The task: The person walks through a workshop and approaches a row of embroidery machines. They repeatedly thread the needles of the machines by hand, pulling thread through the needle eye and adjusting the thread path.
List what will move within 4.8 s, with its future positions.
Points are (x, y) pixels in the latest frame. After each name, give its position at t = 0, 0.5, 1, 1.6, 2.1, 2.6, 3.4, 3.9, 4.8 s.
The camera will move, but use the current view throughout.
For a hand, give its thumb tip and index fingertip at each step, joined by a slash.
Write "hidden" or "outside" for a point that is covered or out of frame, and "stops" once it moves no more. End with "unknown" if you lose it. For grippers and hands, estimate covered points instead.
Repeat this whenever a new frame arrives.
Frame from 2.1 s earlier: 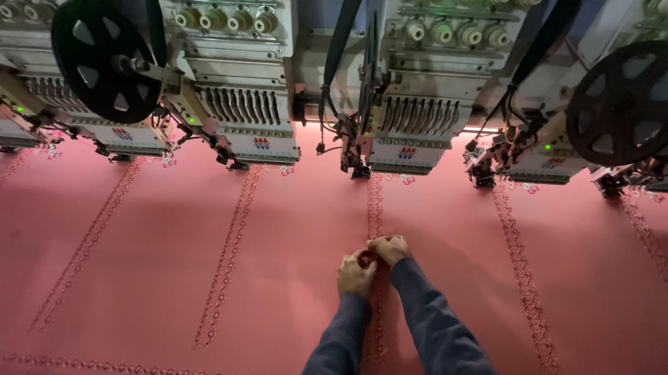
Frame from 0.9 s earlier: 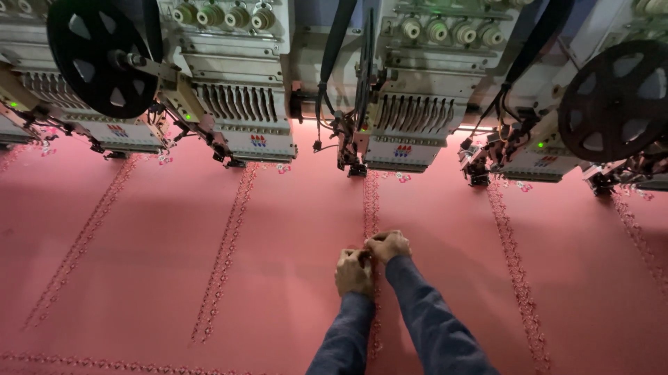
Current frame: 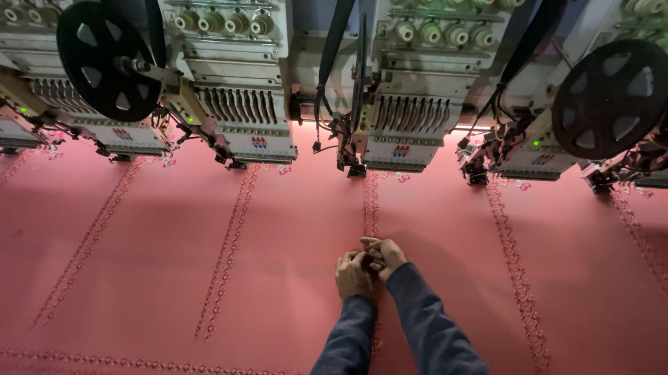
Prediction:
loose pink thread: (364, 246) (398, 275) (383, 241) (356, 214) (366, 215) (382, 234) (393, 258) (369, 242) (366, 243)
left hand: (370, 266)/(370, 255) (398, 289)/(403, 282) (358, 280)/(359, 279) (352, 265)/(352, 261) (354, 260)/(354, 257) (356, 260)/(357, 259) (375, 239)/(371, 242) (366, 240)/(366, 241) (362, 260)/(365, 244)
right hand: (372, 246)/(363, 239) (408, 276)/(405, 272) (396, 243)/(387, 239) (353, 210)/(364, 211) (366, 210)/(364, 214) (387, 239)/(386, 234) (411, 277)/(401, 274) (374, 243)/(371, 243) (368, 241)/(368, 242)

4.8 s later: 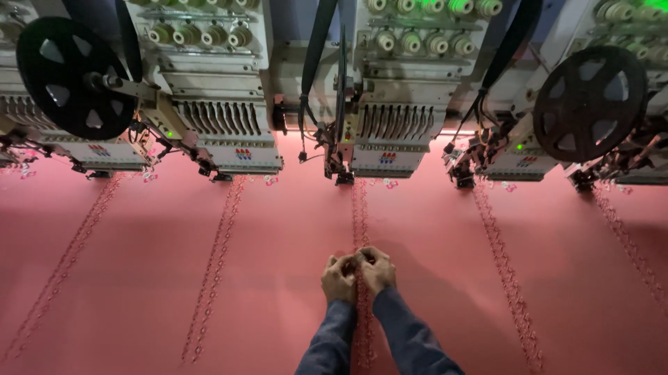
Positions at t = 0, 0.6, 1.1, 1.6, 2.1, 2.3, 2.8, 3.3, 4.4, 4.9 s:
loose pink thread: (356, 256) (348, 258) (355, 261) (364, 222) (365, 217) (368, 219) (377, 233) (378, 226) (369, 220) (384, 239)
left hand: (352, 274)/(355, 257) (341, 257)/(342, 256) (334, 260)/(338, 261) (338, 257)/(341, 257) (340, 253)/(342, 254) (343, 243)/(346, 241) (373, 223)/(365, 214) (366, 213)/(367, 214) (371, 229)/(370, 225) (353, 262)/(357, 267)
right hand: (358, 255)/(358, 255) (356, 262)/(350, 258) (356, 258)/(357, 258) (365, 219)/(366, 224) (365, 214)/(369, 227) (369, 215)/(372, 229) (383, 228)/(381, 231) (380, 226)/(379, 231) (368, 217)/(371, 215) (380, 248)/(376, 248)

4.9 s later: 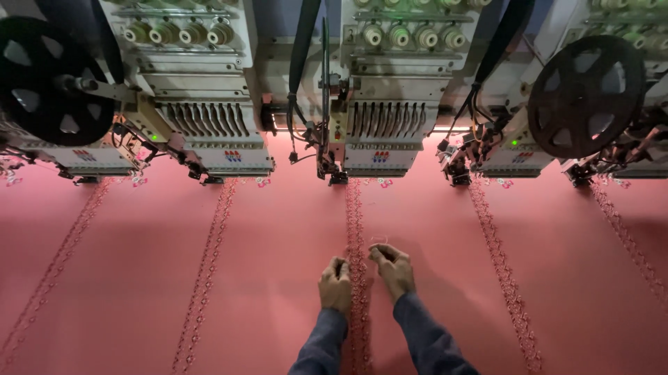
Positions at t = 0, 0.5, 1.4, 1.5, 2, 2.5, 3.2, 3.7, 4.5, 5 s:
loose pink thread: (377, 241) (357, 260) (370, 304) (374, 304) hidden hidden hidden hidden hidden hidden
left hand: (346, 265)/(349, 269) (324, 280)/(330, 285) (378, 319)/(381, 288) (380, 316)/(385, 302) (350, 350)/(367, 327) (342, 340)/(352, 321) (348, 358)/(360, 337) outside outside outside
right hand: (373, 250)/(369, 250) (386, 278)/(376, 275) (371, 300)/(366, 302) (376, 300)/(369, 300) (374, 372)/(374, 335) outside/(369, 350) outside/(387, 371) outside/(397, 372) (404, 371)/(402, 367) (399, 361)/(384, 356)

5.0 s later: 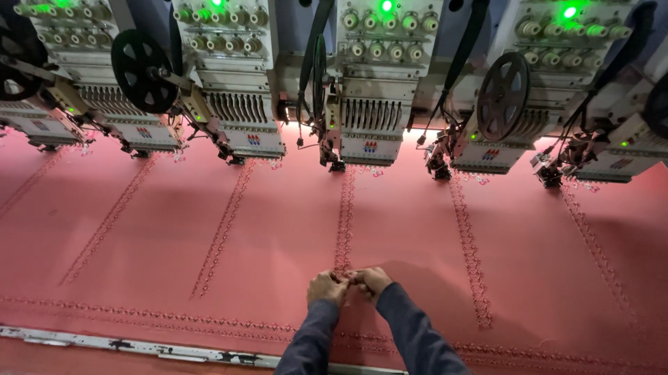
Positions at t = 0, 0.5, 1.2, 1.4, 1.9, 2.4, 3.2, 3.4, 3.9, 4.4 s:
left hand: (348, 280)/(340, 282) (345, 282)/(339, 276) (354, 286)/(351, 288) (359, 274)/(357, 285) (341, 255)/(342, 257) (344, 229)/(344, 228) (340, 208)/(339, 206) stops
right hand: (356, 277)/(346, 274) (343, 264)/(343, 270) (354, 279)/(350, 276) (364, 277)/(357, 273) (349, 262)/(351, 274) (354, 216)/(354, 213) (347, 190)/(349, 179) (345, 183)/(349, 182) (346, 180)/(345, 180) (364, 181)/(364, 186)

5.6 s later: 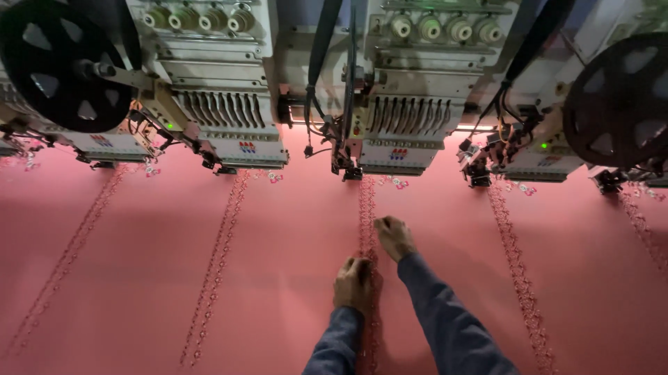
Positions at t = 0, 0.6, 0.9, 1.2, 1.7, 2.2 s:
left hand: (372, 273)/(371, 265) (351, 262)/(356, 253) (352, 265)/(358, 251) (361, 268)/(360, 254) stops
right hand: (377, 222)/(378, 232) (369, 261)/(369, 238) (389, 270)/(400, 241) (385, 284)/(375, 264) (382, 255)/(373, 258) (395, 251)/(383, 258)

